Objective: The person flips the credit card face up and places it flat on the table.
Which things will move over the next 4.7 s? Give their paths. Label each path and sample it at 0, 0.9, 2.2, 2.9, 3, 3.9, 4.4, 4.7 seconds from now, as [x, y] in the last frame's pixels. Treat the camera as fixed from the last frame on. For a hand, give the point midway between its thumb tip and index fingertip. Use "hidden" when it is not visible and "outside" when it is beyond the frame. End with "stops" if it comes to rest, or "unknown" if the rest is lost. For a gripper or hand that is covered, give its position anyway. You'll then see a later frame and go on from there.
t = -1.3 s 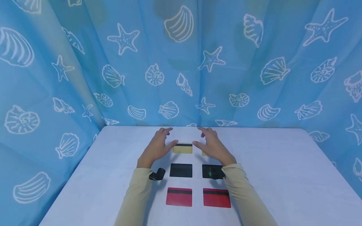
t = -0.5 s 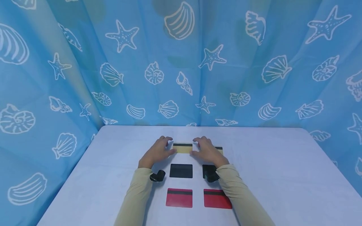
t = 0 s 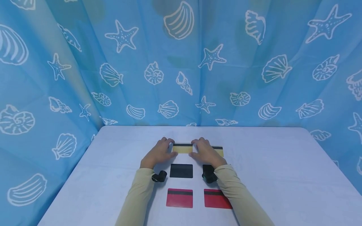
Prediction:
left hand: [179, 147] [179, 148] [179, 148] [184, 146] [184, 146] [189, 146] stops

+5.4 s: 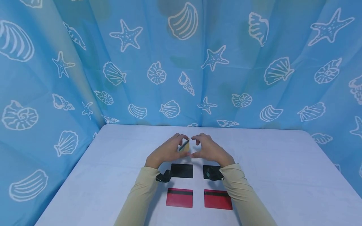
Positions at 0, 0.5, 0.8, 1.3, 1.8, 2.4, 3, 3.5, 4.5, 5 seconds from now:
left hand: [191, 146] [191, 146] [190, 145] [191, 146] [190, 144] [184, 142] [181, 143] [181, 144] [180, 147] [180, 148]
right hand: [194, 146] [192, 149] [191, 151] [189, 152] [190, 151] [192, 149] [194, 146] [195, 146] stops

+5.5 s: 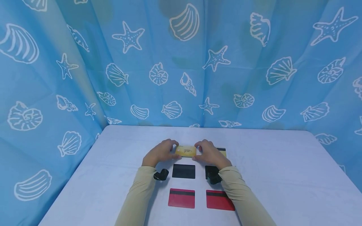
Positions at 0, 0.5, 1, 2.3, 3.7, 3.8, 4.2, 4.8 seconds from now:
left hand: [183, 150] [183, 150] [183, 150] [182, 150] [184, 146] [184, 145] [188, 141] [198, 140]
right hand: [196, 151] [196, 151] [196, 151] [196, 151] [202, 142] [203, 139] [216, 137] [224, 142]

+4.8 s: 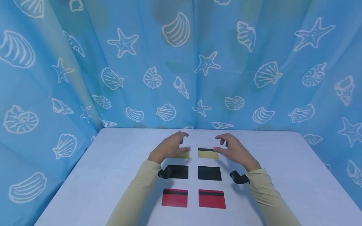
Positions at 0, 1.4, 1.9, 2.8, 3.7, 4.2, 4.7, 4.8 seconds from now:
left hand: [192, 141] [202, 152] [203, 152] [203, 153] [208, 150] [211, 150] [213, 150] [214, 150]
right hand: [216, 142] [218, 153] [218, 153] [218, 153] [217, 151] stops

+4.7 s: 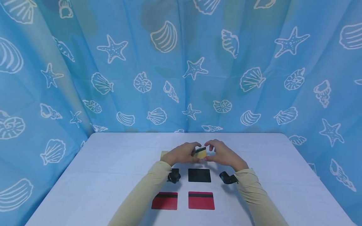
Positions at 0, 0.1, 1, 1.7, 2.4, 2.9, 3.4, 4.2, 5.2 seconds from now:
left hand: [203, 152] [204, 152] [207, 151] [205, 150] [205, 150] [205, 150] [204, 149] [201, 146] [196, 146]

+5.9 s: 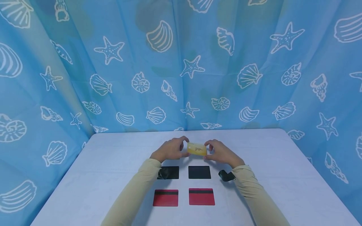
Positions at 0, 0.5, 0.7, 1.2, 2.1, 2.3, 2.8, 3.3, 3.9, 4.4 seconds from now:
left hand: [192, 147] [191, 150] [190, 151] [190, 152] [190, 153] [190, 152] [190, 153] [190, 152] [182, 147] [172, 151]
right hand: [206, 151] [206, 151] [206, 152] [205, 153] [205, 153] [205, 153] [205, 153] [205, 153] [203, 146] [192, 142]

